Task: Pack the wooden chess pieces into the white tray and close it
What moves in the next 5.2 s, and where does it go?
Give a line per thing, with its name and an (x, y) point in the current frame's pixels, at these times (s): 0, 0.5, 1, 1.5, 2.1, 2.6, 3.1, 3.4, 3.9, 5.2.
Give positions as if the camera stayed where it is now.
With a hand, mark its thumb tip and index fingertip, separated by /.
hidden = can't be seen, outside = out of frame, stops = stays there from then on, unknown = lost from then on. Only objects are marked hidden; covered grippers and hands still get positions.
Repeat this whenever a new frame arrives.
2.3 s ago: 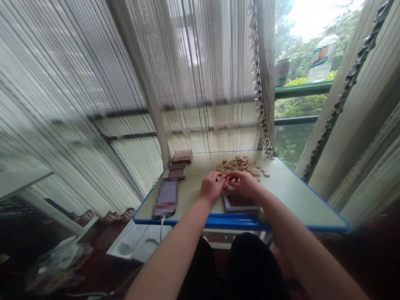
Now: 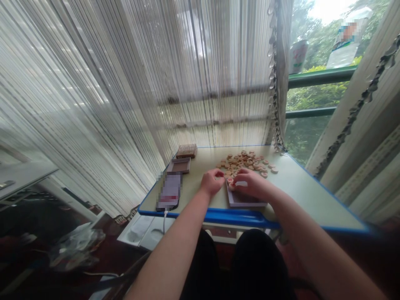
left hand: (222, 179)/(225, 176) (230, 186)/(231, 185) (233, 187)/(231, 185) (232, 191)/(231, 186) (225, 175)/(221, 174) (228, 179)/(223, 177) (232, 185)/(227, 183) (233, 187)/(229, 184) (234, 188)/(230, 183) (238, 155)/(237, 153)
right hand: (237, 187)/(234, 185) (236, 188)/(236, 190) (234, 189)/(235, 188) (235, 190)/(234, 187) (233, 188)/(236, 187) (236, 186)/(236, 187) (236, 185)/(234, 182) (236, 186)/(233, 183) (235, 188)/(233, 184) (260, 150)/(259, 151)

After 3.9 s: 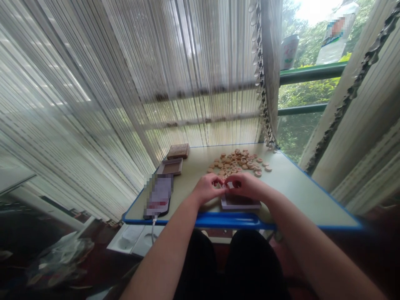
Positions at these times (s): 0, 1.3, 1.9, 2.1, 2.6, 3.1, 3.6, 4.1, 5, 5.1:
round wooden chess piece with red character: hidden hidden (253, 153) (255, 153) (257, 150) (240, 158) (229, 185) (226, 199) stops
left hand: (227, 191)/(223, 186) (230, 156)/(229, 154) (254, 152)/(252, 153) (255, 154)/(254, 154) (258, 150)/(255, 149) (243, 159)/(240, 161) (231, 188)/(229, 185) (220, 197)/(217, 192) (217, 188)/(219, 184) (218, 189)/(219, 183)
right hand: (228, 191)/(225, 187) (252, 150)/(251, 150) (256, 152)/(256, 153) (257, 153)/(255, 154) (257, 151)/(257, 150) (241, 162)/(241, 160) (231, 192)/(230, 187) (228, 203)/(232, 201) stops

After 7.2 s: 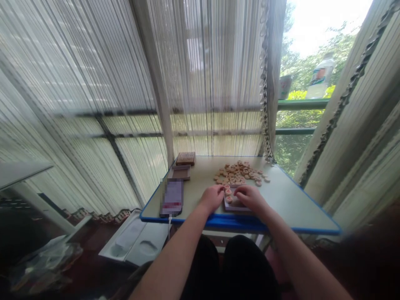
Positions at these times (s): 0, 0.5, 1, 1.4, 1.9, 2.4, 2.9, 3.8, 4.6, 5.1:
left hand: (223, 191)/(227, 188) (217, 178)/(219, 177) (229, 165)/(231, 163) (229, 171)/(228, 172) (227, 172)/(227, 173) (228, 172)/(225, 173) (225, 171)/(225, 170) (221, 170)/(220, 171) stops
right hand: (238, 193)/(234, 196) (237, 178)/(232, 173) (234, 169)/(232, 168) (234, 170)/(234, 171) (237, 168)/(236, 169) (233, 174)/(233, 174) (232, 174)/(234, 175) (235, 175)/(233, 176) (241, 173)/(239, 174) (244, 176)/(244, 176)

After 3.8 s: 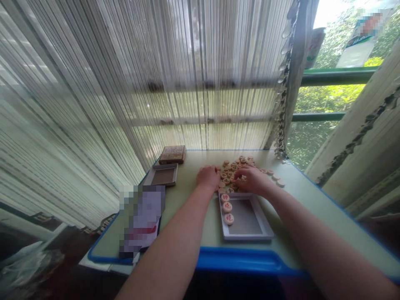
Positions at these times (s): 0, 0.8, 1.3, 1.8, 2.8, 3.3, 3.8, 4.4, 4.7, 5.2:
left hand: (218, 172)/(217, 172) (218, 175)/(216, 174) (218, 176)/(216, 174) (220, 176)/(214, 175) (217, 177)/(216, 175) (213, 172)/(212, 169) (209, 164)/(210, 165) (216, 159)/(214, 160) (212, 163)/(211, 167) (218, 163)/(215, 163)
right hand: (238, 180)/(235, 181) (244, 176)/(242, 177) (249, 181)/(248, 179) (253, 182)/(251, 179) (235, 181)/(235, 180) (229, 166)/(227, 161) (221, 158)/(220, 158) (218, 157)/(216, 159) (224, 165)/(224, 164) (222, 161)/(223, 165)

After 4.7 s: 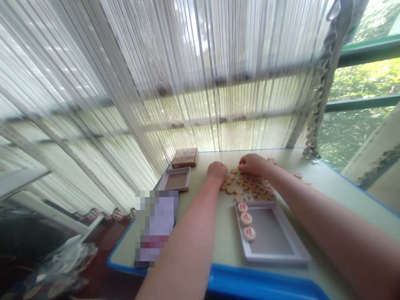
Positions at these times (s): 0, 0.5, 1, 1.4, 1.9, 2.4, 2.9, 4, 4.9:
left hand: (226, 165)/(225, 169) (233, 166)/(229, 165) (237, 168)/(233, 171) (235, 166)/(232, 172) (234, 172)/(227, 173) (231, 172)/(228, 175) (229, 177)/(224, 176) (225, 181)/(225, 177) (221, 185)/(225, 181)
right hand: (240, 168)/(239, 166) (237, 163)/(238, 167) (244, 164)/(244, 165) (244, 172)/(244, 170) (249, 174)/(243, 171) (238, 175)/(233, 171) (237, 176)/(236, 173) (238, 171)/(237, 168) (233, 192)/(232, 190)

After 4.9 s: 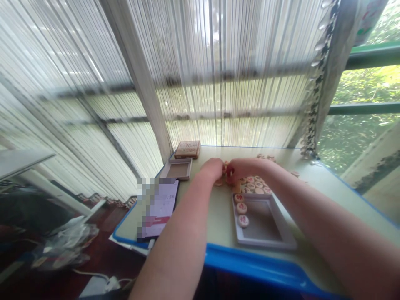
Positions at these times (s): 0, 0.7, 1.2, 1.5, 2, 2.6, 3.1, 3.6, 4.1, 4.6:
left hand: (220, 176)/(224, 174) (222, 182)/(227, 175) (219, 187)/(217, 185) (223, 182)/(219, 185) (235, 182)/(221, 188) (233, 191)/(222, 192) (229, 188)/(222, 192) (238, 181)/(228, 186) (242, 191)/(232, 194) (245, 175)/(236, 182)
right hand: (231, 183)/(230, 181) (239, 179)/(233, 178) (241, 187)/(239, 183) (242, 186)/(239, 182) (240, 186)/(240, 182) (243, 183)/(242, 179) (241, 170)/(241, 169) (265, 192)/(264, 193) (261, 192)/(261, 191) (259, 192)/(260, 190)

